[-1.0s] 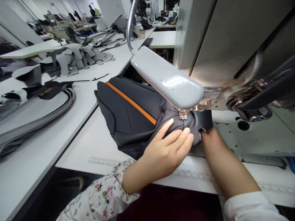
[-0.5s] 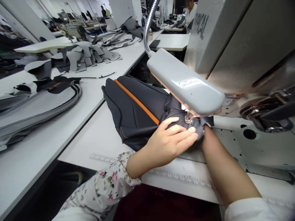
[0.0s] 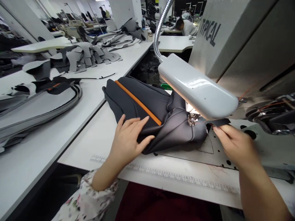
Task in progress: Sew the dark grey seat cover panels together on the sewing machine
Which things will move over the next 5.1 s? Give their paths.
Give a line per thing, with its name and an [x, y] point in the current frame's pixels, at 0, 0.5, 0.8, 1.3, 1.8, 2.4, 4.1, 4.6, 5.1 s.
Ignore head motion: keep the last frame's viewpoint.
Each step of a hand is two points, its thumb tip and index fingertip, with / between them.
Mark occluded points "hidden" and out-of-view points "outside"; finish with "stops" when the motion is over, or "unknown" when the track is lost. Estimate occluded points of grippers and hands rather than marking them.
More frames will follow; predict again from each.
dark grey seat cover with orange stripe: [156, 117] [153, 125] [175, 145] [177, 129] [178, 123] [176, 124] [163, 133] [153, 127] [159, 136]
left hand: [157, 135]/[154, 127] [129, 115]/[116, 130] [146, 128]/[140, 128] [201, 182]/[184, 150] [205, 184]/[182, 150] [193, 188]/[185, 150] [202, 167]/[197, 169] [202, 178]/[200, 156] [210, 214]/[186, 153]
right hand: [216, 136]/[212, 136] [171, 155]/[172, 150] [198, 200]/[189, 175] [199, 202]/[188, 171] [208, 180]/[200, 158] [219, 156]/[213, 144] unknown

